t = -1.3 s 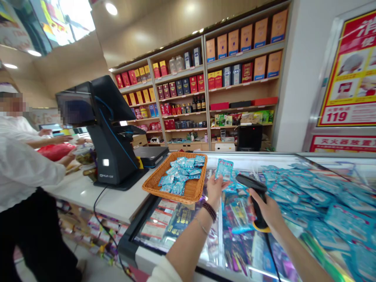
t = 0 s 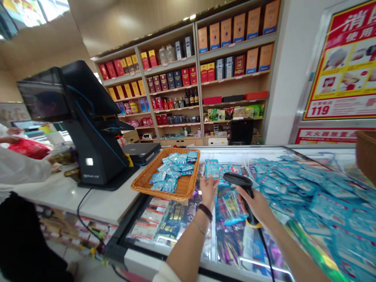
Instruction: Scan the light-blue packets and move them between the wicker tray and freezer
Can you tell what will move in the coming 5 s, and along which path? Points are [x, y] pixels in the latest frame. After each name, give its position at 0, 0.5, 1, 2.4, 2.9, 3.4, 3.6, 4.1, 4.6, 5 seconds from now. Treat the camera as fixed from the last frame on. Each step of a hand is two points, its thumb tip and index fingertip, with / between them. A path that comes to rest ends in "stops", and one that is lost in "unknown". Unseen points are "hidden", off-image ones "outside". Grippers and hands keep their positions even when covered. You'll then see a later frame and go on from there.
black and yellow barcode scanner: [244, 187] [318, 194] outside [239, 184] [238, 185] [247, 183] [253, 184] [246, 188] [246, 190] [282, 190]
light-blue packet: [212, 169] [228, 174] [282, 168] hidden hidden hidden hidden hidden hidden hidden
light-blue packet: hidden hidden hidden hidden hidden [210, 160] [217, 164] [214, 169] [213, 170] [225, 174]
left hand: [214, 172]/[212, 175] [231, 177]/[225, 182] [292, 169]/[283, 175] [186, 178]/[184, 169] unknown
right hand: [236, 185]/[241, 199] [302, 189]/[306, 202] outside [232, 181]/[234, 188] [231, 181]/[234, 190] [238, 181]/[241, 191] [245, 183]/[247, 193] [239, 189]/[247, 202] [238, 191]/[245, 204] [271, 187]/[278, 202]

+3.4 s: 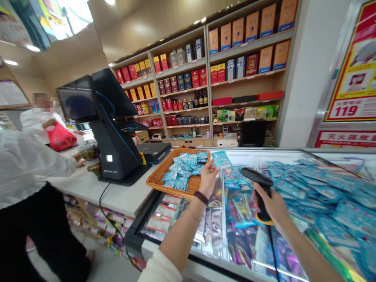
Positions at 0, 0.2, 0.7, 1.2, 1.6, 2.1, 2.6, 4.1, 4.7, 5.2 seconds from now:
black and yellow barcode scanner: [261, 185] [268, 187] [261, 190] [260, 192] [301, 194] outside [354, 203] [263, 188] stops
light-blue packet: [222, 161] [229, 165] [225, 170] [224, 171] [237, 175] [302, 176] hidden hidden hidden hidden
light-blue packet: hidden hidden hidden hidden hidden hidden hidden [198, 169] [218, 158] [227, 176]
left hand: [221, 168]/[214, 159] [229, 174]/[221, 164] [225, 179]/[219, 170] [224, 180]/[219, 170] [238, 182]/[229, 173] [307, 183]/[291, 170] [272, 176]/[273, 168] [205, 168]/[198, 171] [218, 163]/[218, 164] [227, 180]/[226, 180]
right hand: [252, 183]/[255, 193] [259, 184]/[261, 195] [253, 191]/[261, 205] [252, 192]/[260, 206] [289, 191]/[296, 206] outside [335, 196]/[341, 215] [255, 185]/[258, 195] [256, 185]/[259, 197] [254, 187]/[257, 200]

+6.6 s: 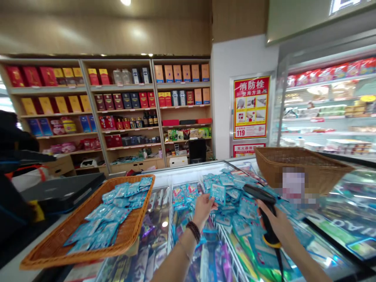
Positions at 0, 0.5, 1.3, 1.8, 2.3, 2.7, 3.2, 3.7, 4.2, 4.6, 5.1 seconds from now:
black and yellow barcode scanner: [265, 202] [257, 201] [188, 207] [192, 208] [194, 207] [193, 209] [184, 216] [185, 217] [201, 208] [253, 201] [241, 203]
light-blue packet: hidden hidden hidden [127, 210] [157, 192] [170, 200] [170, 201] [172, 203] [174, 205] [216, 202] hidden
left hand: [218, 196]/[213, 200] [221, 196]/[220, 186] [121, 226]/[114, 217] [128, 211]/[125, 210] [151, 196]/[153, 200] [169, 205]/[169, 205] [164, 205]/[164, 206] unknown
right hand: [255, 199]/[258, 211] [248, 198]/[250, 209] [181, 209]/[184, 214] [184, 208]/[188, 214] [187, 207]/[189, 213] [185, 209]/[189, 219] [177, 221]/[185, 233] [178, 222]/[186, 234] [194, 210]/[201, 221] [243, 199]/[246, 207] [231, 202]/[235, 211]

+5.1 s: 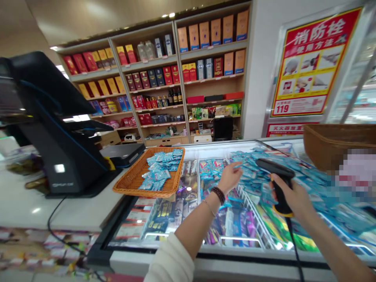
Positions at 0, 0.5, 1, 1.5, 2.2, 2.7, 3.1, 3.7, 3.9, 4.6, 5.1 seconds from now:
black and yellow barcode scanner: [281, 176] [214, 171] [213, 180] [220, 177] [217, 180] [217, 179] [255, 177] [318, 182] [298, 180] [215, 178] [220, 178]
light-blue packet: hidden [164, 176] [166, 172] [196, 173] [195, 174] [195, 174] [210, 174] [266, 169] hidden hidden hidden
left hand: [242, 172]/[244, 163] [163, 171]/[164, 166] [166, 176]/[164, 169] [197, 176]/[193, 171] [195, 179]/[191, 174] [195, 179]/[191, 175] [210, 176]/[205, 173] [264, 172]/[255, 163] [262, 172]/[254, 160] [160, 180]/[156, 174] [164, 178]/[159, 174]
right hand: [269, 174]/[271, 183] [208, 172]/[212, 179] [206, 179]/[210, 185] [213, 177]/[216, 182] [210, 179]/[214, 187] [210, 178]/[214, 185] [247, 174]/[249, 181] [303, 177]/[305, 186] [287, 175]/[290, 185] [209, 177]/[212, 182] [214, 177]/[217, 184]

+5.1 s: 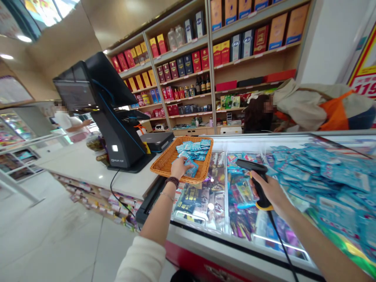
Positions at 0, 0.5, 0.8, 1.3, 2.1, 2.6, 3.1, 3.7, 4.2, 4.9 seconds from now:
black and yellow barcode scanner: [257, 172] [261, 172] [258, 174] [255, 178] [315, 177] outside [294, 170] [257, 175] stops
light-blue packet: [189, 163] [223, 159] [230, 164] [229, 169] [257, 174] [325, 154] hidden hidden hidden hidden
light-blue packet: hidden hidden hidden hidden hidden hidden hidden hidden [191, 157] [229, 167]
left hand: [192, 165]/[187, 161] [216, 153]/[218, 155] [222, 161]/[224, 161] [223, 163]/[223, 163] [252, 164]/[246, 166] [339, 159]/[312, 144] [240, 158]/[239, 151] [195, 176]/[188, 164] [196, 157]/[195, 158] [232, 172]/[230, 170]
right hand: [249, 171]/[251, 178] [254, 170]/[252, 175] [249, 172]/[254, 182] [248, 178]/[257, 191] [301, 173]/[307, 187] outside [281, 168]/[284, 176] [249, 172]/[250, 178] [251, 173]/[251, 179] [250, 174]/[253, 181]

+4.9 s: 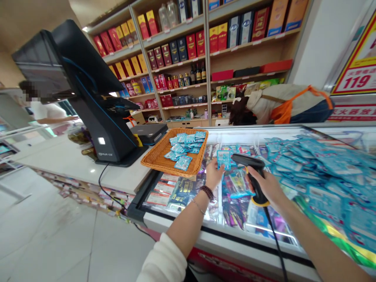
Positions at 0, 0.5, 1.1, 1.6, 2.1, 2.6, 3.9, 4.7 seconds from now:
black and yellow barcode scanner: [253, 168] [253, 168] [277, 166] outside outside [262, 158] [258, 166] [251, 170]
light-blue packet: [183, 163] [183, 163] [183, 163] [183, 163] [183, 163] hidden [222, 162] [214, 158]
light-blue packet: [224, 160] [224, 161] [226, 160] [289, 158] hidden hidden hidden hidden
left hand: [227, 165]/[225, 163] [226, 166]/[225, 163] [231, 165]/[226, 161] [292, 161]/[279, 153] [301, 149]/[294, 139] [201, 149]/[202, 144] [226, 168]/[220, 160] [218, 164]/[213, 157]
right hand: [246, 166]/[248, 174] [245, 167]/[249, 176] [271, 163]/[268, 171] outside outside/[373, 190] [254, 157]/[254, 166] [249, 163]/[250, 170] [244, 168]/[245, 179]

